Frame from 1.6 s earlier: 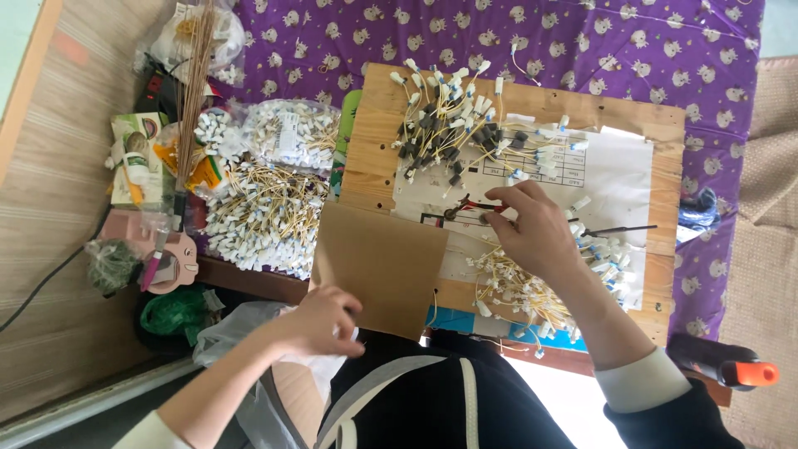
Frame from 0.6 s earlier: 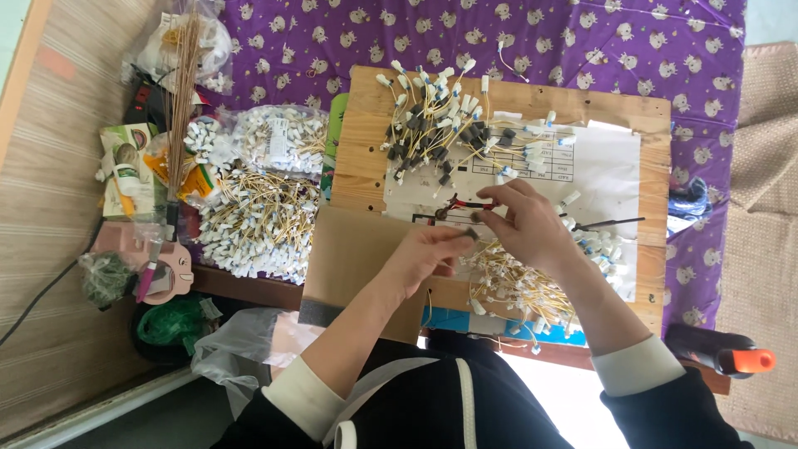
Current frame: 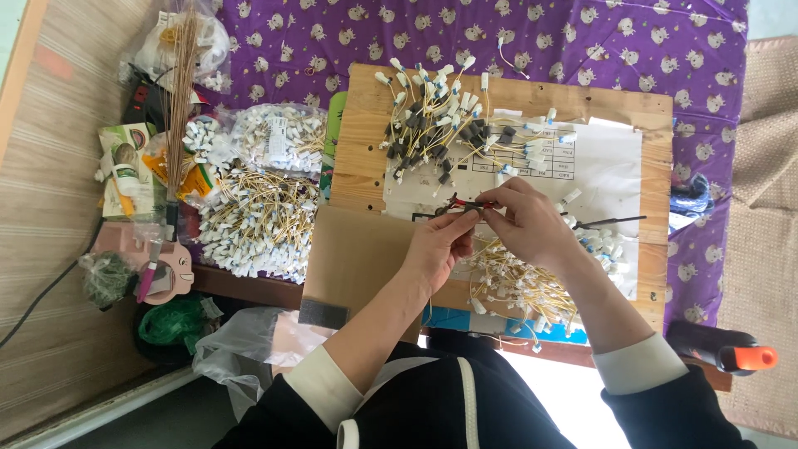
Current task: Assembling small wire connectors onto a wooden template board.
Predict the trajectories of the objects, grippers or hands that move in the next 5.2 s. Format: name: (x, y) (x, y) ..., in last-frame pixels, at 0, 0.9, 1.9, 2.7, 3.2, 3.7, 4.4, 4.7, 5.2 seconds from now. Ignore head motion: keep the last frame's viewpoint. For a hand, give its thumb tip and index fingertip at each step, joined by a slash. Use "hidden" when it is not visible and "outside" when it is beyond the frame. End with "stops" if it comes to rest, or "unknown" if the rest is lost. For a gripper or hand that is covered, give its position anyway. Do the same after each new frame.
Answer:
black foam sheet with brown paper backing: (367, 273) (367, 273) (367, 273) (367, 273) (369, 274) (364, 263) (375, 232) stops
yellow wire with white connectors: (470, 216) (474, 208) (477, 222) (433, 134) hidden hidden hidden hidden hidden
yellow wire with white connectors: hidden hidden hidden hidden (499, 218) (494, 235) (461, 215) stops
small dark foam strip: (471, 213) (474, 201) (480, 221) (433, 135) hidden hidden hidden hidden hidden
small dark foam strip: hidden hidden hidden hidden (338, 319) (331, 302) (382, 272) (407, 257) (455, 228)
left hand: (478, 215)/(475, 218) (441, 171)/(489, 201) (468, 208)/(472, 184) (433, 142)/(437, 129) (339, 252)/(297, 214) (319, 208)/(317, 205) (344, 280)/(350, 269) (360, 306)/(333, 320) (450, 238)/(439, 219)
right hand: (488, 211)/(480, 202) (493, 207)/(488, 208) (496, 222)/(494, 225) (533, 191)/(534, 179) (500, 221)/(501, 222) (510, 212)/(505, 209) (472, 203)/(467, 201) (480, 209)/(474, 206) (485, 211)/(480, 199)

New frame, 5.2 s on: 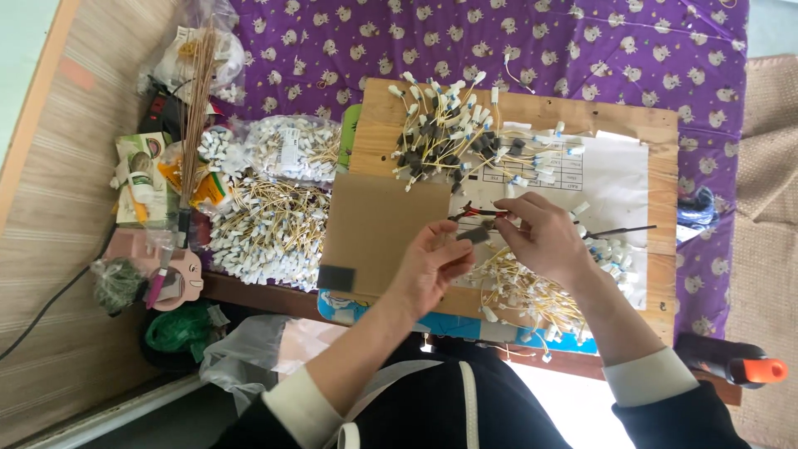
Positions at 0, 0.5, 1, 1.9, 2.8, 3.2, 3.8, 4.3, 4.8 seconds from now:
yellow wire with white connectors: (480, 223) (484, 223) (483, 223) (497, 224) (451, 139) hidden hidden hidden hidden
yellow wire with white connectors: hidden hidden hidden hidden hidden (481, 271) (480, 267) (471, 222) (484, 221)
small dark foam strip: (473, 236) (485, 223) (486, 221) (500, 223) (453, 140) hidden hidden hidden hidden
small dark foam strip: (348, 279) (348, 279) (348, 279) (348, 279) hidden hidden (342, 274) (417, 237) (484, 223)
left hand: (468, 246)/(456, 227) (481, 232)/(475, 230) (494, 216)/(477, 228) (503, 230)/(499, 202) (448, 138)/(453, 136) (354, 273)/(357, 263) (346, 331)/(353, 330) (413, 243)/(411, 206) (482, 233)/(474, 231)
right hand: (500, 220)/(496, 208) (504, 219)/(498, 209) (504, 223)/(497, 209) (522, 229)/(518, 226) (549, 204)/(536, 196) (482, 265)/(489, 267) (489, 265)/(480, 265) (479, 210)/(479, 210) (506, 216)/(501, 211)

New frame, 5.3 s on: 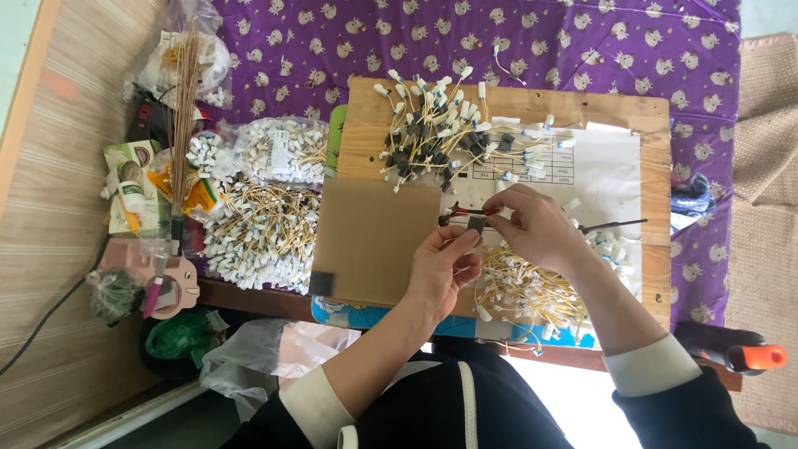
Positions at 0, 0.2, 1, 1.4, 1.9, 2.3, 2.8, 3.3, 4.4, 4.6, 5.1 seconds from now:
yellow wire with white connectors: (474, 222) (473, 221) (482, 218) (482, 225) (482, 230) (495, 243) (391, 132) (377, 117) stops
yellow wire with white connectors: hidden hidden hidden hidden hidden hidden (533, 247) (514, 242) (472, 224) stops
small dark foam strip: (475, 224) (475, 220) (483, 205) (484, 224) (483, 229) (496, 243) (390, 132) (377, 119) stops
small dark foam strip: (327, 284) (327, 284) (327, 284) (327, 284) (327, 284) (327, 284) (327, 284) (326, 288) (471, 224) stops
left hand: (476, 234)/(466, 235) (476, 226)/(466, 228) (453, 191)/(497, 221) (497, 240)/(484, 191) (468, 215)/(475, 182) (503, 253)/(514, 214) (411, 185)/(404, 156) (325, 301)/(328, 283) (474, 236)/(467, 234) (476, 232)/(466, 231) (478, 216)/(462, 230)
right hand: (494, 217)/(489, 213) (496, 217)/(489, 214) (506, 216)/(502, 212) (507, 229)/(501, 226) (504, 235)/(498, 238) (514, 236)/(507, 248) (541, 255)/(527, 254) (536, 241)/(521, 240) (491, 220)/(485, 213) stops

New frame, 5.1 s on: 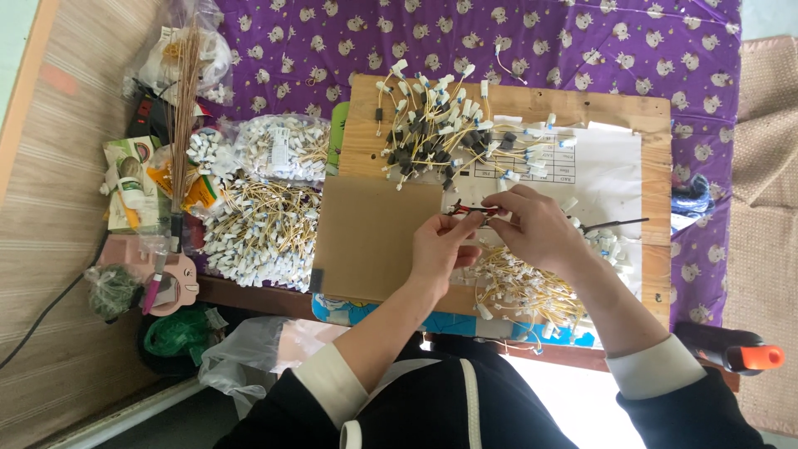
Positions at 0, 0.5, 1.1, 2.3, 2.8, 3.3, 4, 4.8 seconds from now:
yellow wire with white connectors: (475, 220) (483, 221) (491, 226) hidden hidden hidden hidden hidden
yellow wire with white connectors: hidden hidden hidden (520, 236) (463, 223) (470, 223) (479, 221) (487, 221)
small dark foam strip: (478, 217) (490, 211) (503, 227) hidden hidden hidden hidden hidden
small dark foam strip: (318, 281) (318, 281) (318, 281) (322, 282) (376, 265) (452, 242) (481, 219) (491, 215)
left hand: (480, 213)/(463, 227) (454, 181)/(494, 204) (463, 196)/(487, 191) (314, 299)/(326, 273) (320, 342)/(291, 344) (448, 253)/(444, 227) (480, 224)/(472, 226) (460, 182)/(499, 205)
right hand: (496, 218)/(486, 207) (509, 222)/(505, 218) (515, 229)/(509, 230) (538, 237)/(530, 238) (474, 217)/(470, 207) (483, 215)/(476, 202) (497, 215)/(492, 209) (506, 221)/(505, 222)

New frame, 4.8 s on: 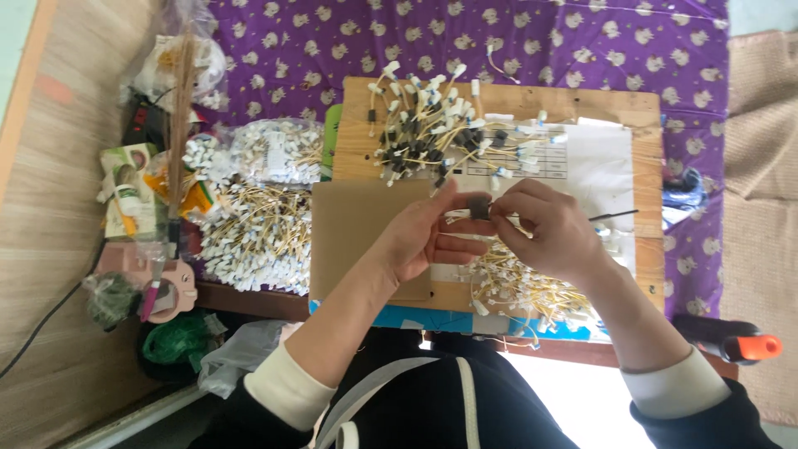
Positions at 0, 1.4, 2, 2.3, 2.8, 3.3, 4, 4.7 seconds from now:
black foam sheet with brown paper backing: (370, 239) (370, 239) (356, 268) (265, 257) (327, 256) (337, 233) (328, 221) (332, 219)
yellow wire with white connectors: (478, 215) (406, 145) hidden hidden hidden hidden hidden hidden
yellow wire with white connectors: hidden (444, 241) (444, 241) (444, 241) (444, 241) (444, 241) (411, 257) (447, 222)
small dark foam strip: (479, 207) (411, 142) hidden hidden hidden hidden hidden hidden
left hand: (450, 177)/(489, 199) (407, 161)/(401, 145) (312, 211)/(324, 208) (222, 187)/(245, 199) (324, 204)/(340, 194) (394, 213)/(398, 188) (383, 226)/(376, 219) (384, 221)/(369, 193)
right hand: (496, 215)/(495, 215) (520, 246)/(505, 229) (482, 227)/(475, 220) (484, 237)/(478, 232) (455, 272)/(445, 265) (453, 274)/(446, 271) (442, 267)/(444, 261) (477, 200)/(463, 196)

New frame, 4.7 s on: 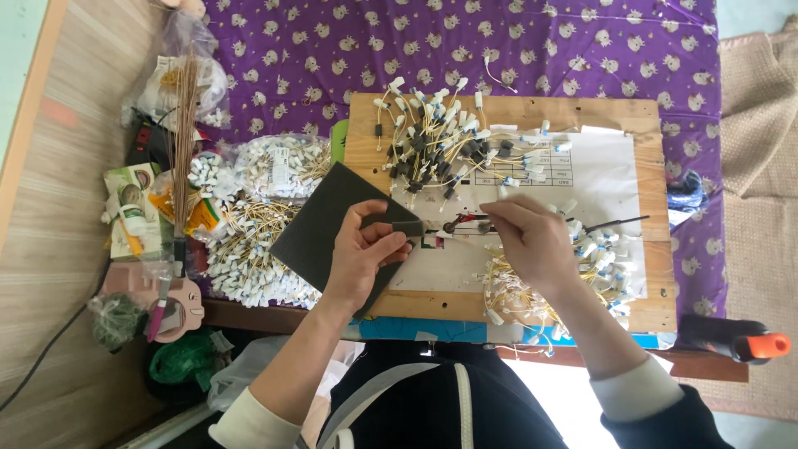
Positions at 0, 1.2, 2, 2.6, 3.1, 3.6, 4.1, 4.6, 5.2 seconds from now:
black foam sheet with brown paper backing: (339, 238) (339, 238) (339, 238) (339, 238) (339, 238) (339, 238) (354, 231) stops
yellow wire with white connectors: (466, 237) (482, 230) (499, 228) (501, 229) (504, 196) hidden hidden hidden hidden
yellow wire with white connectors: hidden hidden hidden hidden hidden (519, 235) (469, 225) (481, 223) (483, 222)
small dark foam strip: (407, 229) (482, 229) (499, 224) (500, 226) (500, 196) hidden hidden hidden hidden
small dark foam strip: hidden hidden hidden hidden hidden hidden (406, 252) (475, 240) (484, 225)
left hand: (403, 238)/(386, 210) (485, 230)/(478, 230) (480, 198)/(507, 212) (481, 208)/(495, 188) (505, 202)/(524, 194) (410, 249)/(425, 231) (395, 270)/(397, 256) (477, 248)/(470, 236) (482, 233)/(475, 232)
right hand: (493, 213)/(480, 210) (501, 223)/(497, 214) (521, 227)/(515, 223) (525, 232)/(519, 232) (553, 201)/(540, 192) (532, 241)/(522, 244) (485, 215)/(477, 212) (499, 224)/(489, 199) (503, 216)/(494, 212)

